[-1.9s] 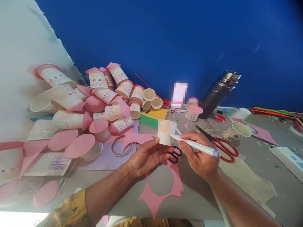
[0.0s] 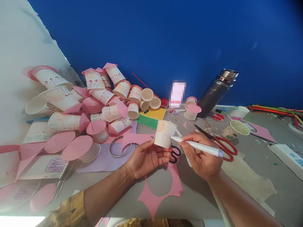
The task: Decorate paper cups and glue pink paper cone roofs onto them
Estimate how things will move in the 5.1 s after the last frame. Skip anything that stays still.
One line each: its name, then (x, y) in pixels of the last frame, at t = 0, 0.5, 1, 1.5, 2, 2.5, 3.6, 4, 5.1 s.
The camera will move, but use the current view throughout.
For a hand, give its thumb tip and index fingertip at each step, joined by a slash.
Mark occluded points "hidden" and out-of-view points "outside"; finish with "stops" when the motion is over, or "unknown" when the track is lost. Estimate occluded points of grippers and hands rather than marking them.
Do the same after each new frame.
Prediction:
white paper cup with drawings: (165, 134) (164, 133) (165, 134) (165, 134) (165, 134) (165, 136) (163, 134) (168, 140) (163, 131)
white marker with pale blue end: (198, 146) (194, 151) (191, 155) (198, 153) (197, 151) (195, 152) (197, 134) (194, 136) (186, 141)
left hand: (157, 139)/(169, 144) (157, 139)/(166, 145) (157, 140)/(168, 144) (157, 139)/(168, 144) (157, 140)/(170, 145) (158, 140)/(169, 146) (161, 145)/(155, 133) (164, 152)/(159, 129) (165, 147)/(161, 132)
right hand: (182, 141)/(182, 142) (179, 145)/(178, 148) (178, 149)/(175, 152) (182, 147)/(180, 148) (181, 146)/(180, 147) (180, 145)/(179, 148) (186, 132)/(185, 126) (181, 135)/(183, 129) (173, 136)/(176, 132)

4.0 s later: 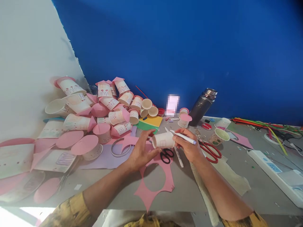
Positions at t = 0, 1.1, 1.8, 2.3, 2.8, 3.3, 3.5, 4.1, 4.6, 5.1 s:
white paper cup with drawings: (163, 141) (159, 134) (159, 134) (150, 130) (154, 133) (154, 132) (152, 132) (151, 131) (152, 130) (154, 132)
white marker with pale blue end: (184, 137) (178, 141) (175, 141) (200, 127) (182, 132) (180, 132) (180, 136) (179, 133) (177, 130) (177, 130)
white marker with purple end: (167, 131) (167, 131) (167, 131) (167, 131) (167, 131) (167, 131) (167, 131) (170, 131) (177, 130) (170, 136)
left hand: (160, 150)/(156, 132) (161, 145)/(158, 135) (156, 138)/(161, 139) (152, 133)/(153, 131) (152, 136)/(154, 135) (151, 136)/(153, 134) (149, 135)/(152, 134) (146, 132)/(153, 132) (149, 134)/(152, 134) (153, 136)/(155, 135)
right hand: (174, 137)/(176, 133) (167, 138)/(170, 136) (167, 139)/(168, 139) (195, 121)/(190, 125) (179, 131)/(178, 130) (183, 138)/(176, 127) (185, 140)/(176, 131) (172, 135)/(168, 128) (179, 135)/(173, 133) (169, 141)/(167, 140)

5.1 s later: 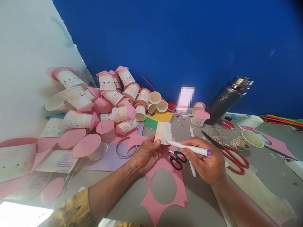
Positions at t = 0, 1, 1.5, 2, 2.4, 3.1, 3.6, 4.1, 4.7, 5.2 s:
white paper cup with drawings: (163, 134) (165, 136) (166, 135) (166, 135) (165, 137) (167, 136) (167, 135) (166, 135) (168, 136) (168, 137)
white marker with purple end: (189, 148) (188, 150) (195, 147) (198, 145) (195, 147) (196, 149) (199, 148) (201, 146) (197, 149) (199, 147)
left hand: (162, 141)/(165, 136) (167, 143)/(166, 138) (164, 142)/(168, 139) (161, 138)/(168, 139) (158, 136)/(171, 143) (163, 140)/(169, 142) (161, 138)/(169, 141) (160, 139)/(169, 142) (163, 140)/(172, 145) (161, 139)/(174, 145)
right hand: (183, 148)/(181, 145) (184, 148)/(182, 149) (189, 145)/(186, 146) (192, 144)/(188, 146) (189, 146)/(186, 147) (191, 146)/(187, 148) (193, 145)/(191, 147) (194, 143)/(191, 146) (190, 147)/(187, 148) (192, 145)/(189, 147)

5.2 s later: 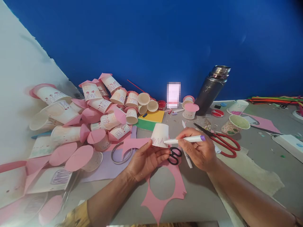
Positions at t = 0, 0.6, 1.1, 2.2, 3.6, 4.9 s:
white marker with purple end: (185, 140) (185, 141) (185, 141) (186, 139) (187, 142) (182, 131)
left hand: (153, 139)/(166, 143) (151, 137)/(164, 142) (151, 138)/(164, 141) (154, 141)/(165, 142) (153, 139)/(163, 141) (154, 147)/(148, 132)
right hand: (180, 139)/(178, 142) (180, 140)/(178, 142) (179, 141)/(177, 142) (181, 139)/(178, 142) (181, 142)/(178, 144) (183, 132)/(181, 130)

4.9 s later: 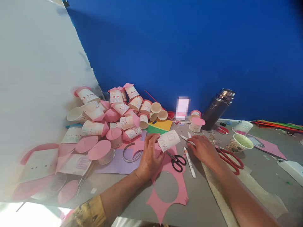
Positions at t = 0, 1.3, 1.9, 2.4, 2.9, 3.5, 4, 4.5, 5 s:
white paper cup with drawings: (169, 140) (175, 146) (167, 139) (163, 134) (161, 133) (162, 136) (164, 137) stops
white marker with purple end: (188, 141) hidden (187, 144) (187, 141) (184, 147) (183, 153) (181, 152) (184, 150) (184, 151)
left hand: (163, 151)/(160, 136) (168, 148)/(171, 149) (161, 144)/(163, 144) (158, 143)/(159, 141) (157, 140)/(159, 139) (159, 143)/(162, 143) stops
right hand: (189, 143)/(187, 141) (185, 145)/(181, 136) (192, 135)/(192, 136) (188, 143)/(187, 139) (183, 143)/(181, 142) (179, 155)/(173, 149) (176, 153)/(173, 149) (180, 150)/(176, 147) (179, 152)/(176, 149)

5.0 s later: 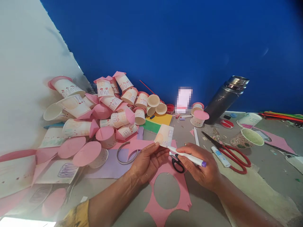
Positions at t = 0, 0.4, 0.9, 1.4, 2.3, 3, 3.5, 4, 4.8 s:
white paper cup with drawings: (164, 136) (165, 136) (165, 137) (167, 138) (168, 143) (164, 130) (163, 133) stops
white marker with purple end: (187, 156) (186, 158) (187, 156) (194, 147) (188, 140) stops
thin red paintbrush: (149, 89) (149, 89) (149, 89) (149, 89) (149, 89) (149, 89) (149, 89) (160, 91) (183, 94)
left hand: (159, 144)/(163, 143) (161, 145)/(165, 144) (160, 145)/(165, 144) (158, 144)/(163, 144) (160, 147)/(162, 146) (157, 134)/(157, 135) (157, 136)/(156, 140) (156, 137)/(157, 143) (156, 136)/(155, 142)
right hand: (182, 156)/(177, 153) (180, 158)/(175, 153) (181, 156)/(176, 153) (188, 146)/(184, 142) (190, 136)/(189, 139) (191, 136)/(188, 138) (171, 95)/(172, 104) unknown

